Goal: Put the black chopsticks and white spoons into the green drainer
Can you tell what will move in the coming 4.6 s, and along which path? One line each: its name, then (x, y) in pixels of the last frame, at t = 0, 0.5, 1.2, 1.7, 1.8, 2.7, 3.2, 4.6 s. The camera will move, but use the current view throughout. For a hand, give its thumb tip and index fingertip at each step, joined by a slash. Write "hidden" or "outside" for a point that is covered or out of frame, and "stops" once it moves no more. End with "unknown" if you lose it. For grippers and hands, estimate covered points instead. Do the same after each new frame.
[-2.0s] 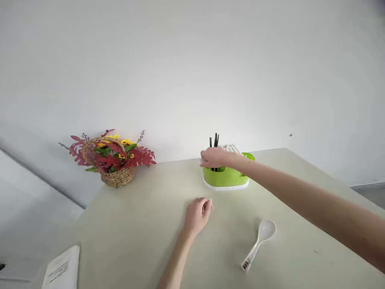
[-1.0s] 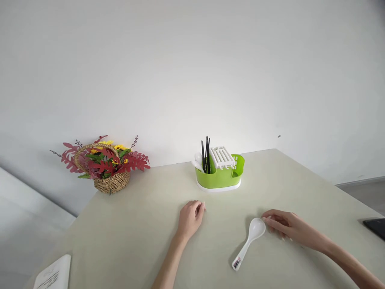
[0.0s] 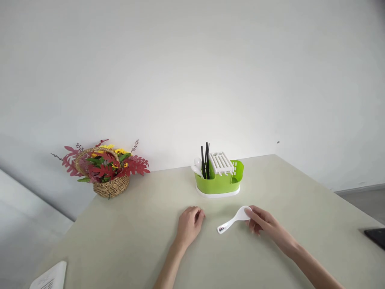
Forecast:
green drainer with white rack: (219, 177) (219, 177) (219, 177) (219, 177) (219, 177) (229, 178) (251, 171) (266, 166)
white spoon: (235, 219) (221, 160) (206, 171) (206, 177) (206, 177) (258, 165) stops
left hand: (203, 210)/(204, 220) (203, 211)/(203, 221) (203, 211)/(204, 221) (203, 211)/(204, 221) (203, 211)/(204, 221) (202, 212)/(203, 221) (200, 212)/(201, 222) (196, 207)/(192, 196)
right hand: (247, 207)/(247, 222) (236, 152)/(233, 152) (208, 169)/(206, 173) (206, 174)/(206, 178) (205, 176)/(205, 176) (226, 176)/(228, 155) (252, 170)/(253, 150) (200, 202)/(200, 189)

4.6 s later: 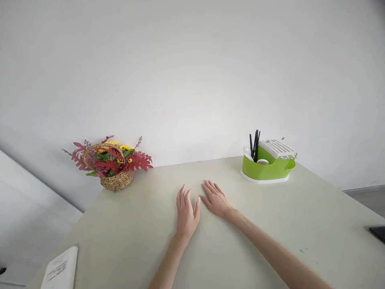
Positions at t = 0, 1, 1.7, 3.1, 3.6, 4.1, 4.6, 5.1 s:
left hand: (198, 201)/(194, 191) (197, 203)/(187, 189) (194, 204)/(182, 188) (197, 201)/(190, 190) (196, 201)/(190, 191) (197, 198)/(191, 189) (196, 196)/(192, 186) (196, 195)/(192, 186)

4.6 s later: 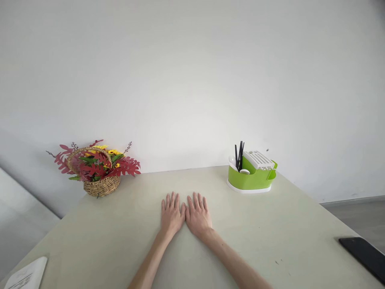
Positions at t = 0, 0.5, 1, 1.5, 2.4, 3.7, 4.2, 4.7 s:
green drainer with white rack: (252, 173) (252, 173) (252, 173) (252, 173) (251, 174) (214, 182) (203, 189) (196, 198)
left hand: (182, 205)/(179, 195) (182, 204)/(179, 194) (182, 205)/(179, 194) (183, 205)/(179, 195) (183, 205)/(180, 195) (180, 207)/(178, 197) (169, 198)/(172, 193) (162, 196)/(173, 192)
right hand: (187, 207)/(188, 197) (186, 208)/(188, 197) (186, 209)/(187, 199) (198, 205)/(191, 203) (256, 189)/(268, 178) (226, 198)/(227, 187) (215, 209)/(213, 196) (211, 216)/(208, 207)

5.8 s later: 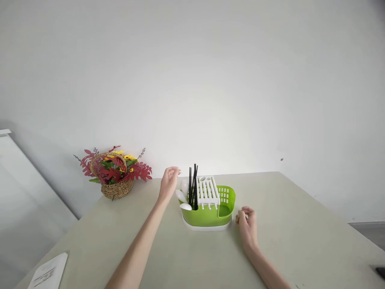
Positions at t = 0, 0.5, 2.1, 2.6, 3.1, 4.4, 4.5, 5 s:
bunch of black chopsticks: (193, 187) (199, 188) (150, 255) (141, 212) (114, 263) (112, 265) (112, 265) (115, 264)
left hand: (178, 169)/(177, 169) (204, 169)/(195, 166) (145, 198)/(152, 209) (143, 213)/(145, 219) (143, 218)/(142, 221) (144, 219)/(143, 220) (144, 219)/(143, 219) (160, 200)/(160, 196)
right hand: (239, 211)/(242, 209) (233, 211)/(235, 210) (233, 212)/(235, 212) (234, 214)/(236, 214) stops

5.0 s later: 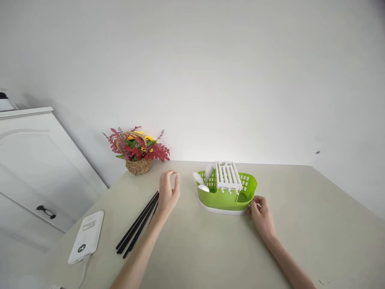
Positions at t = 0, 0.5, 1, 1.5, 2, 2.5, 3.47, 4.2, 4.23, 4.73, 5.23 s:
bunch of white spoons: (202, 179) (202, 179) (209, 170) (209, 172) (209, 173) (210, 171) (207, 172) (179, 159) (177, 163) (162, 209) (161, 216)
left hand: (178, 177)/(178, 174) (212, 187)/(207, 164) (213, 174)/(215, 165) (212, 174)/(211, 172) (212, 176)/(213, 173) (213, 175)/(212, 173) (210, 167)/(207, 167) (168, 143)/(170, 148) (168, 145)/(169, 151) (173, 191)/(167, 193) (174, 196)/(167, 198)

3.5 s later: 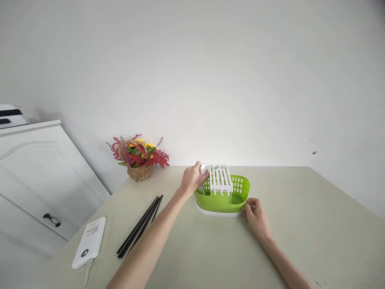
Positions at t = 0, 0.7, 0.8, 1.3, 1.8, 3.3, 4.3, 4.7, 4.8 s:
green drainer with white rack: (221, 194) (221, 194) (221, 194) (221, 194) (221, 194) (221, 194) (217, 186) (181, 174) (174, 173)
bunch of white spoons: (202, 176) (176, 164) (174, 168) (161, 213) (160, 220) (162, 222) (162, 217) stops
left hand: (206, 171)/(204, 171) (165, 149)/(167, 154) (165, 151)/(167, 157) (172, 195)/(166, 198) (173, 201)/(166, 203) (169, 196)/(169, 199) (224, 178)/(224, 164) (181, 164)/(183, 155) (174, 164)/(176, 155)

